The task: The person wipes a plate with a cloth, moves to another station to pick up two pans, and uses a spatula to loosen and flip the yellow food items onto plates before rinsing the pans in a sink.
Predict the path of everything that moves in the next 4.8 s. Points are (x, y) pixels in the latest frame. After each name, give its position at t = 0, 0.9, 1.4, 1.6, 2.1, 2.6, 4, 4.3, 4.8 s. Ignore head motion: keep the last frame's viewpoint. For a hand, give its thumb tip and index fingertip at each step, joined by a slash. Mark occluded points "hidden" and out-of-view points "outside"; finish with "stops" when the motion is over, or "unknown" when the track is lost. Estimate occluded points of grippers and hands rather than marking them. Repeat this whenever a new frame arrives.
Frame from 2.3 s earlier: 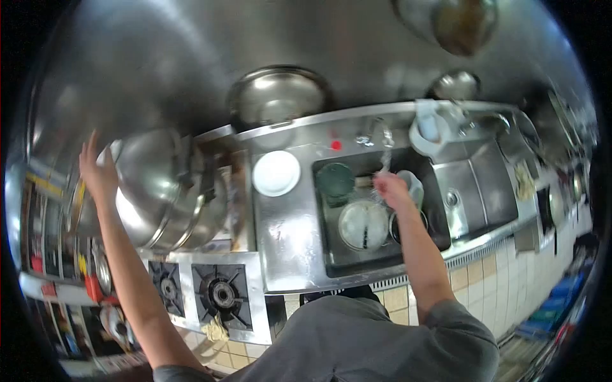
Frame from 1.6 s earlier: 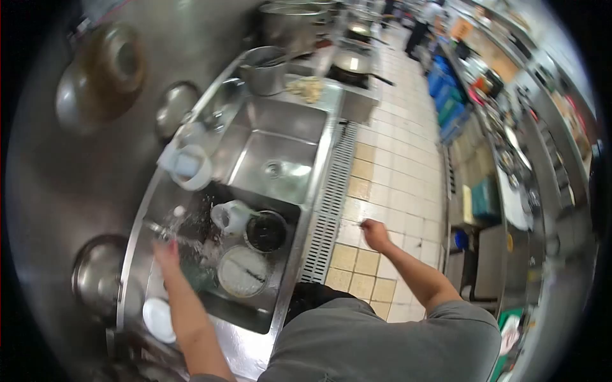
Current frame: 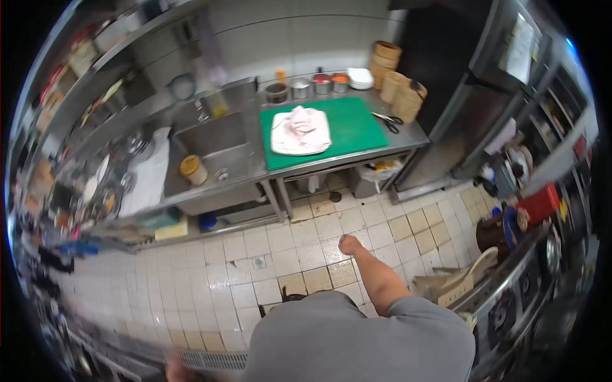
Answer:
pale pink cloth: (300, 122) (300, 122) (307, 122) (321, 119) (391, 171) (289, 173) (158, 228) (171, 225) (194, 218)
left hand: (175, 356)/(175, 356) (240, 234)/(240, 229) (303, 131)/(299, 122) (334, 119)/(330, 112) (346, 152)/(342, 156) (274, 211)/(277, 204) (169, 206)/(167, 194) (179, 199)/(175, 191) (214, 202)/(208, 195)
right hand: (341, 245)/(342, 245) (365, 324)/(366, 324) (411, 255)/(414, 255) (408, 191)/(410, 189) (415, 156)/(406, 154) (287, 173)/(279, 156) (271, 211)/(275, 202) (327, 172)/(330, 179) (323, 143)/(323, 145)

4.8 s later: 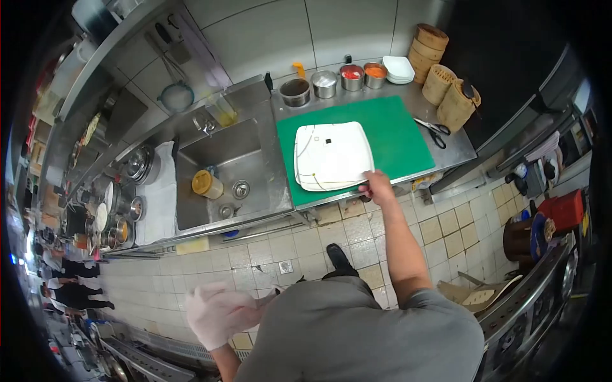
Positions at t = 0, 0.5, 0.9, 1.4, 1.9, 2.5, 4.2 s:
pale pink cloth: (220, 313) (242, 288) (312, 291) (389, 285) (444, 261) (430, 261) (433, 267)
white square patterned plate: (333, 156) (380, 209) (411, 216) (445, 224) (476, 230) (499, 256) (478, 224)
left hand: (239, 300)/(229, 293) (243, 292)/(245, 272) unknown
right hand: (363, 176)/(363, 177) (429, 235)/(427, 222) (360, 311)/(362, 281) (453, 322)/(441, 318) (490, 258)/(512, 236) (492, 266)/(505, 242) (521, 243)/(510, 238)

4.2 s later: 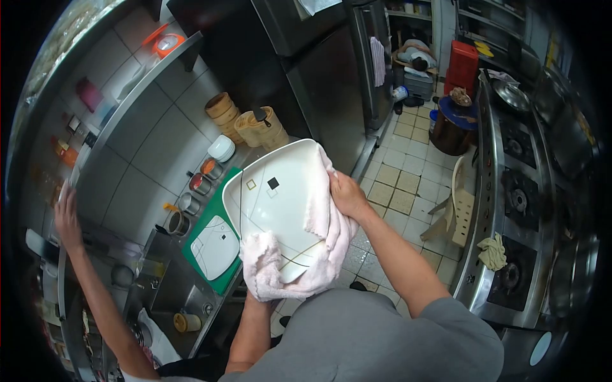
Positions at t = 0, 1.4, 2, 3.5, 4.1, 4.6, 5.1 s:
pale pink cloth: (316, 256) (326, 240) (317, 270) (230, 292) (323, 276) (385, 263) (437, 259)
white square patterned plate: (281, 205) (338, 172) (304, 214) (251, 199) stops
white square patterned plate: (214, 247) (214, 247) (214, 247) (228, 250) (318, 204) (431, 236) (458, 234)
left hand: (260, 259)/(258, 240) (350, 251)/(345, 223) (282, 251)/(281, 244) (228, 297)/(218, 277) (295, 249)/(302, 238) (377, 295)/(384, 262) (415, 294)/(425, 280)
right hand: (330, 171)/(330, 177) (338, 244)/(335, 219) (336, 214)/(334, 202) (243, 249)/(248, 253) (363, 293)/(363, 288) (394, 226)/(427, 201) (430, 257)/(454, 228)

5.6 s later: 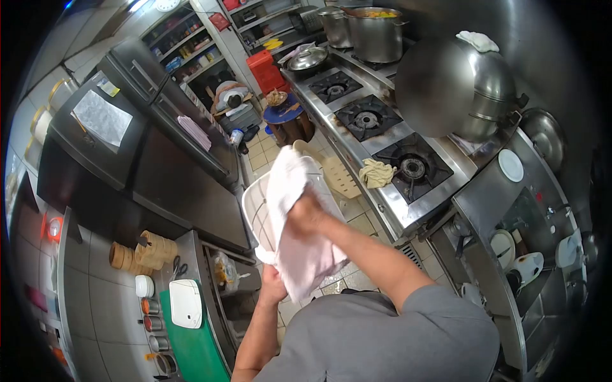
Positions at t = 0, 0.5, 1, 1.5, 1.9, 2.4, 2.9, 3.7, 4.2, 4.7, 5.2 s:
pale pink cloth: (301, 239) (315, 249) (352, 259) (312, 250) (298, 220) (272, 260) (244, 323) (200, 356) (238, 359) (227, 345) (222, 341)
white square patterned plate: (273, 205) (280, 211) (334, 212) (248, 202) (249, 233) (230, 269) (184, 302) (163, 349) (202, 370) (199, 361) (198, 358)
left hand: (293, 266)/(284, 245) (278, 268)/(274, 252) (277, 252)/(281, 239) (288, 244)/(293, 236) (307, 277)/(306, 266) (277, 298)/(268, 284) (226, 324)/(217, 319) (217, 361)/(209, 353) (226, 378)/(219, 373) (229, 378)/(229, 376) (220, 370)/(221, 369)
right hand: (278, 215)/(274, 200) (322, 211)/(319, 200) (383, 210)/(373, 206) (308, 263)/(312, 237) (268, 232)/(266, 182) (230, 220)/(226, 193) (242, 313)/(236, 312) (198, 360)/(176, 351) (229, 337)/(232, 329) (202, 309)/(214, 310) (199, 309)/(203, 310)

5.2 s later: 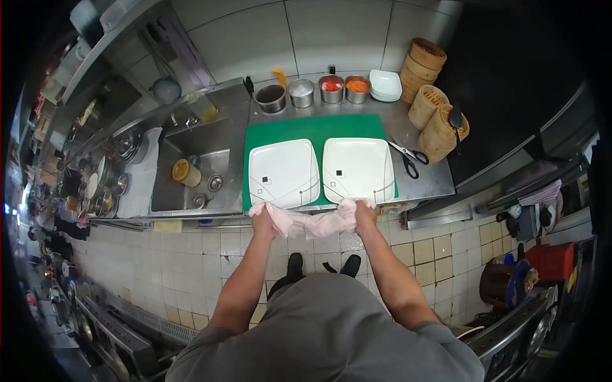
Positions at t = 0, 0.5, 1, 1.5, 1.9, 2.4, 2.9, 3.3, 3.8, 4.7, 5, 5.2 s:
pale pink cloth: (309, 223) (327, 241) (434, 268) (486, 279) (498, 287) (538, 263) (542, 245) (558, 266) (555, 310) stops
left hand: (266, 205)/(267, 202) (324, 233)/(324, 229) (456, 291)/(462, 296) (516, 277)/(522, 277) (530, 277)/(532, 284) (556, 253)/(550, 261) (560, 246)/(558, 248) (573, 263)/(573, 264) (570, 295)/(569, 296) (579, 269)/(574, 275) stops
right hand: (358, 201)/(355, 200) (382, 230)/(379, 227) (474, 305)/(484, 295) (517, 282)/(518, 280) (525, 289)/(526, 290) (556, 259)/(558, 258) (505, 282)/(502, 283) (516, 277)/(515, 276) (532, 255)/(529, 255) (563, 274)/(561, 277) (570, 271)/(567, 273) (574, 274)/(572, 276)

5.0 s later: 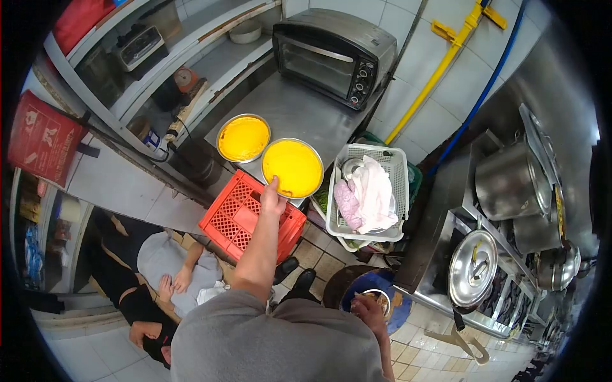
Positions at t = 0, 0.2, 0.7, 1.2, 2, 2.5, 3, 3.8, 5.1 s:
round pan of yellow food: (292, 168) (306, 185) (350, 260) (399, 272) (419, 334) (421, 352) (423, 372) outside outside
round pan of yellow food: (243, 138) (243, 138) (243, 138) (243, 138) hidden hidden (307, 205) outside outside
left hand: (274, 175)/(280, 173) (280, 190)/(289, 186) (322, 234)/(339, 245) (211, 155)/(222, 157) (298, 159)/(289, 153) (303, 165)/(292, 156) (290, 232)/(275, 214) (418, 376)/(421, 374) outside
right hand: (357, 304)/(357, 298) (367, 294)/(364, 286) (378, 286)/(372, 269) (413, 308)/(409, 284) (412, 361)/(414, 349) (412, 377)/(415, 366) outside outside outside

